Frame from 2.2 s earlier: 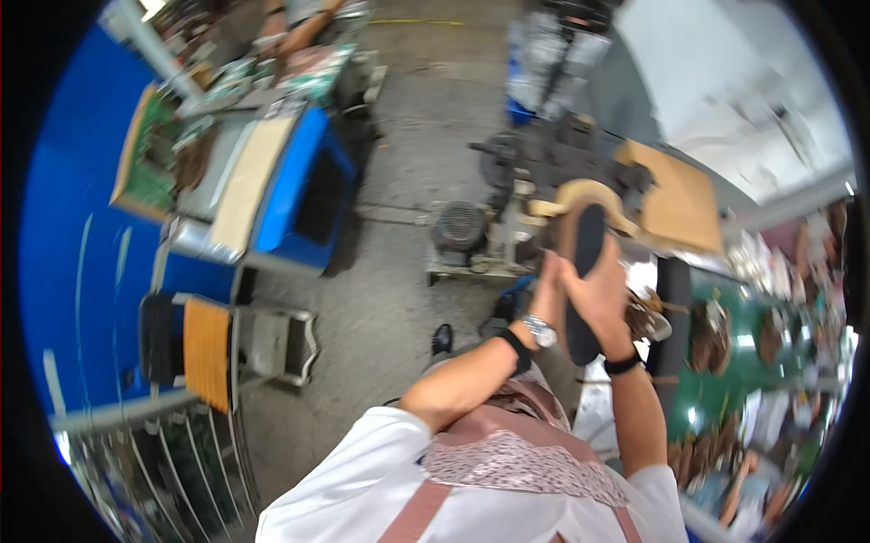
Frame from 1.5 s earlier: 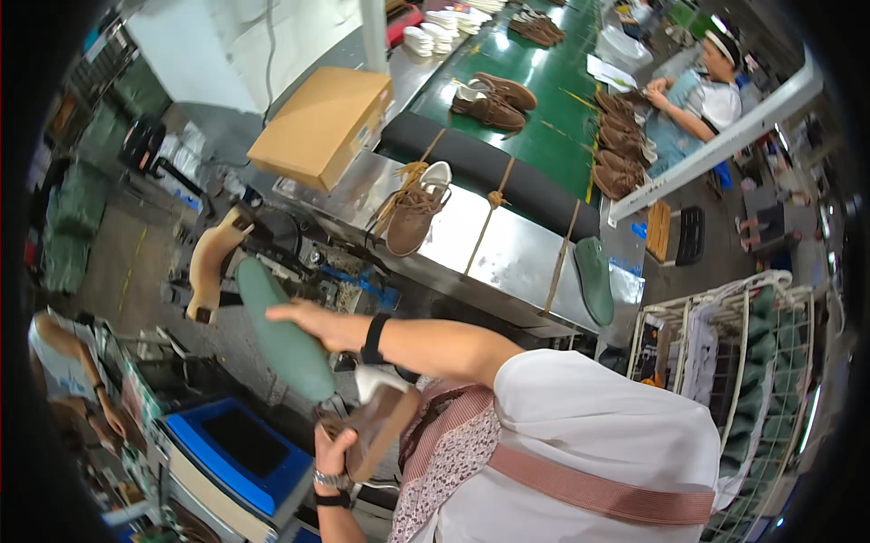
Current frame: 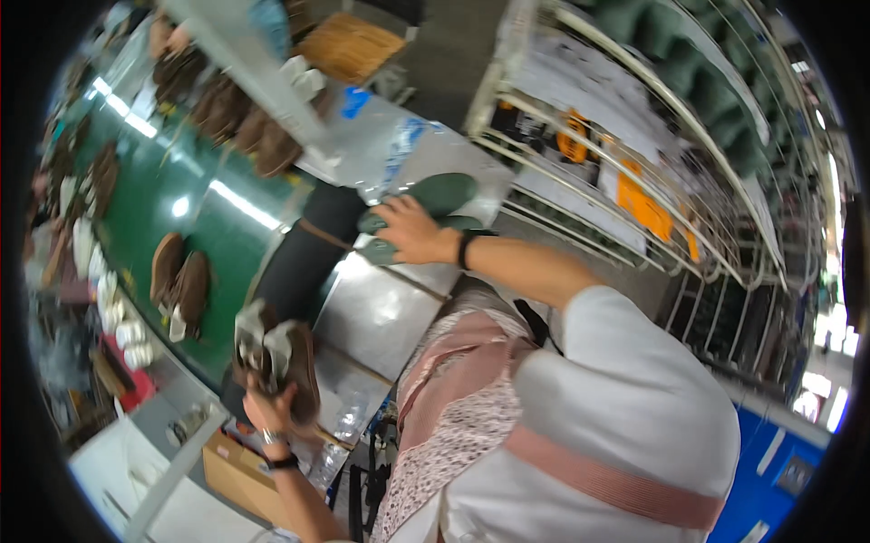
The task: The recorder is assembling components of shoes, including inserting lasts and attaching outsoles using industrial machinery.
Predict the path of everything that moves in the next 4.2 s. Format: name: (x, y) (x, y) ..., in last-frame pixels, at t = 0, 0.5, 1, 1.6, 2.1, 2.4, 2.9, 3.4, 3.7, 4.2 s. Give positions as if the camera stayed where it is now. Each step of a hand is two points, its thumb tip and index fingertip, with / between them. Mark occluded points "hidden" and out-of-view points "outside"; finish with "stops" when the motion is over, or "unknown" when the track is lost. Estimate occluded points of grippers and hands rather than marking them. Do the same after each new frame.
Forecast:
brown suede shoe: (295, 373) (247, 246) (241, 243) (241, 243) hidden hidden hidden hidden hidden hidden
brown suede shoe: (253, 348) (217, 214) (220, 212) (220, 212) hidden hidden hidden hidden hidden hidden
green shoe last: (427, 198) (435, 222) (429, 216) (555, 261) hidden hidden hidden hidden hidden hidden
green shoe last: (424, 240) (458, 244) (466, 239) (578, 259) (558, 199) (547, 173) hidden hidden hidden hidden
left hand: (295, 383)/(261, 370) (243, 250)/(221, 236) (425, 225)/(413, 223) (557, 276)/(537, 254) (558, 191)/(554, 173) (550, 210)/(548, 189) (524, 370)/(513, 368) (604, 393)/(602, 391) (591, 430)/(588, 428) (591, 448)/(590, 444)
right hand: (398, 256)/(386, 238) (463, 281)/(474, 254) (446, 296)/(487, 256) (586, 277)/(581, 267) (561, 179)/(556, 178) (558, 179)/(556, 181) (544, 252)/(539, 248) (503, 320)/(499, 318) (503, 392)/(498, 388) (495, 477)/(492, 474)

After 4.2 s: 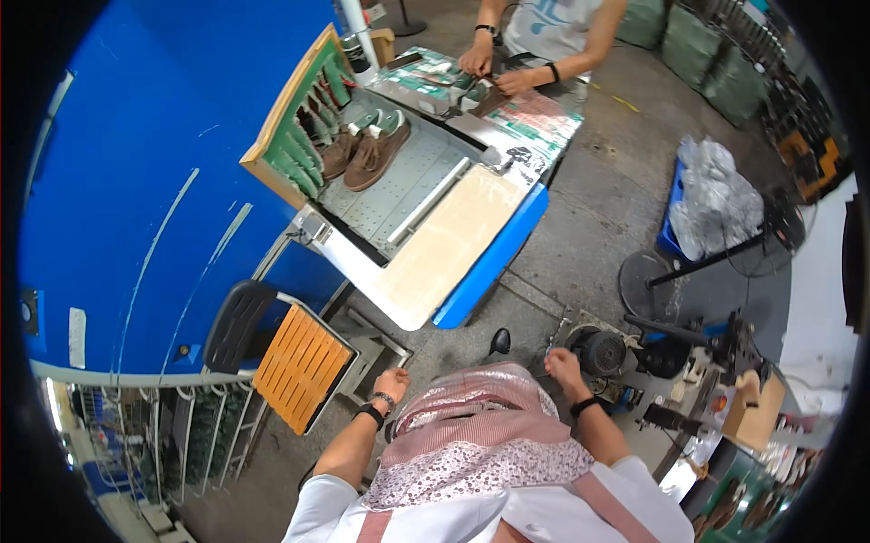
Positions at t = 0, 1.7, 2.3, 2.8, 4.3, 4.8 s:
brown suede shoe: (377, 152) (353, 124) (352, 116) (377, 144) (361, 130) (344, 133)
left hand: (408, 380)/(406, 377) (388, 183)/(371, 164) (384, 146)/(382, 135) (371, 145)/(373, 140) (347, 170)/(337, 172) (353, 180)/(356, 174)
right hand: (550, 357)/(548, 352) (345, 35)/(345, 46) (351, 91)/(349, 94) (389, 151)/(391, 139) (454, 105)/(451, 109) (359, 138)/(356, 135)

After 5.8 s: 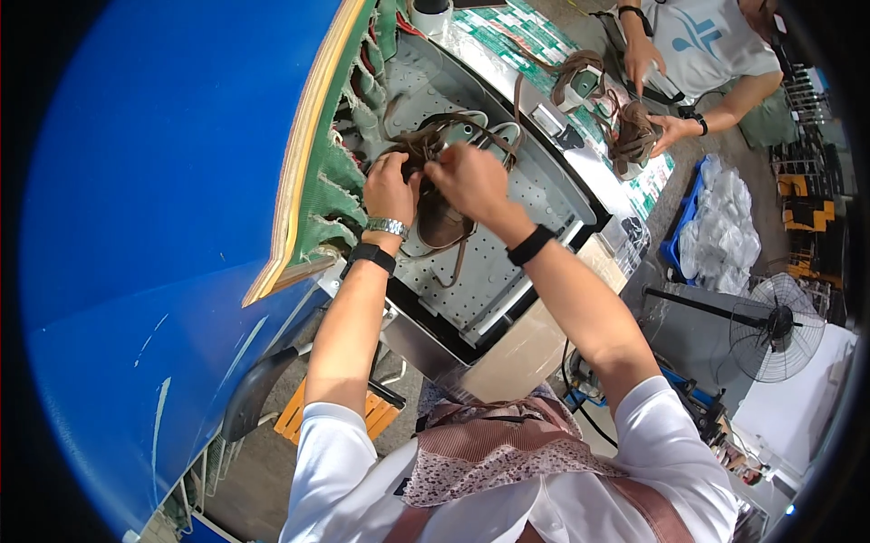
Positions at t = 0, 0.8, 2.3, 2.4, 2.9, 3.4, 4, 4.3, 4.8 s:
brown suede shoe: (631, 136) (631, 136) (631, 136) (631, 136) (631, 136) (631, 136) (631, 136) (631, 136) (594, 315)
green shoe last: (631, 111) (631, 111) (631, 111) (631, 111) (631, 111) (631, 111) (631, 111) (631, 111) (545, 284)
brown suede shoe: (412, 153) (416, 166) (430, 151) (435, 151) (430, 158) (432, 151) (431, 156) (424, 172) (424, 172)
left hand: (418, 172)/(407, 157) (487, 350)/(482, 341) (393, 145)/(407, 151) (402, 145)/(414, 158) (422, 148)/(418, 161) (421, 150)/(420, 164) (409, 123)/(418, 137) (286, 85)/(353, 29) (505, 331)/(504, 321)
right hand: (437, 158)/(455, 160) (480, 130)/(473, 114) (415, 155)/(414, 164) (416, 154)/(418, 167) (421, 186)/(418, 183) (428, 195)/(430, 181) (438, 206)/(436, 192) (482, 218)/(473, 201) (573, 315)/(587, 271)

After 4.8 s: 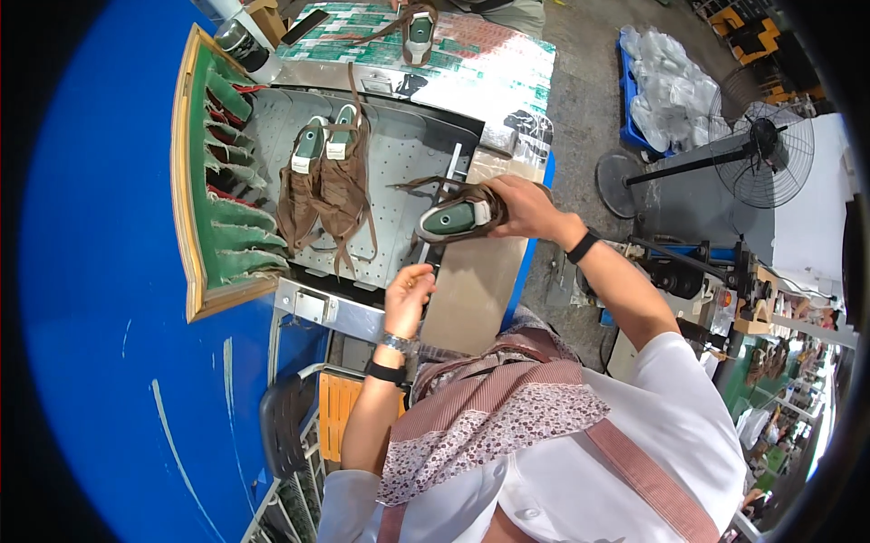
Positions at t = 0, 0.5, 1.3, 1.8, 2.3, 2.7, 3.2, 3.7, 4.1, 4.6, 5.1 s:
brown suede shoe: (466, 214) (471, 239) (617, 375) (682, 396) (714, 360) (716, 365) (715, 360) (709, 384) (648, 423) (672, 381) (695, 399)
green shoe last: (453, 217) (465, 232) (625, 346) (696, 372) hidden hidden hidden hidden (708, 359) (716, 411) (674, 441)
left hand: (428, 275)/(428, 268) (466, 330)/(465, 327) (613, 374)/(615, 363) (681, 387)/(678, 385) (714, 358)/(718, 358) (702, 369)/(700, 374) (713, 355)/(718, 355) (706, 384)/(702, 385) (645, 429)/(639, 401) (674, 394)/(664, 373) (672, 404)/(678, 394)
right hand: (494, 231)/(482, 184) (492, 264)/(501, 221) (643, 379)/(653, 349) (700, 388)/(707, 376) (731, 357)/(743, 345) (727, 361)/(743, 348) (726, 360)/(743, 347) (718, 387)/(734, 376) (727, 358)/(718, 353) (723, 409)/(715, 398) (666, 435)/(671, 438)

